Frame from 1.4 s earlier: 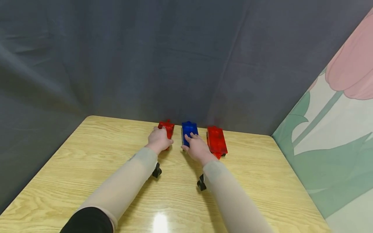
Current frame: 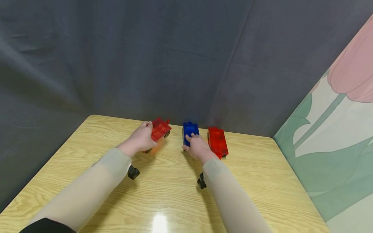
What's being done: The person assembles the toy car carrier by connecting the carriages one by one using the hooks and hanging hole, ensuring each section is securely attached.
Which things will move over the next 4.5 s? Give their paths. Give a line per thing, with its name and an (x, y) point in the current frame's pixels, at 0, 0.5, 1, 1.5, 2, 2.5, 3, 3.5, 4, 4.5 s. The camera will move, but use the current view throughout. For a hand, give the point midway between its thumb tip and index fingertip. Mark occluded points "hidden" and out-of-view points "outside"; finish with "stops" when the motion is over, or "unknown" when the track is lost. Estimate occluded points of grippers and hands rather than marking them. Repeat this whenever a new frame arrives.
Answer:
red toy carriage: (156, 133) (153, 144) (148, 156) (138, 160) (136, 161) stops
left hand: (158, 132) (156, 143) (152, 154) (141, 158) (139, 160) (141, 161) (152, 162) stops

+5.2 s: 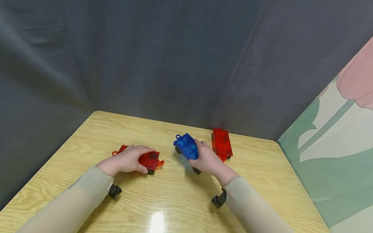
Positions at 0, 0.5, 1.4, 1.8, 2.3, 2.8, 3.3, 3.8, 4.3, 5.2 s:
blue toy carriage: (191, 150) (188, 159) (184, 167) stops
right hand: (196, 149) (194, 159) (188, 166) (189, 166) (187, 166) (187, 166) (188, 166) (189, 167) (202, 154) (231, 141)

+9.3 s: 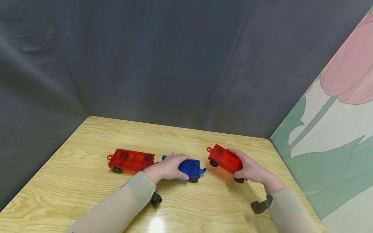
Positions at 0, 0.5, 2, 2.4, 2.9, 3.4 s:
red toy carriage: (229, 162) (229, 165) (228, 174) stops
right hand: (234, 162) (235, 167) (233, 175) stops

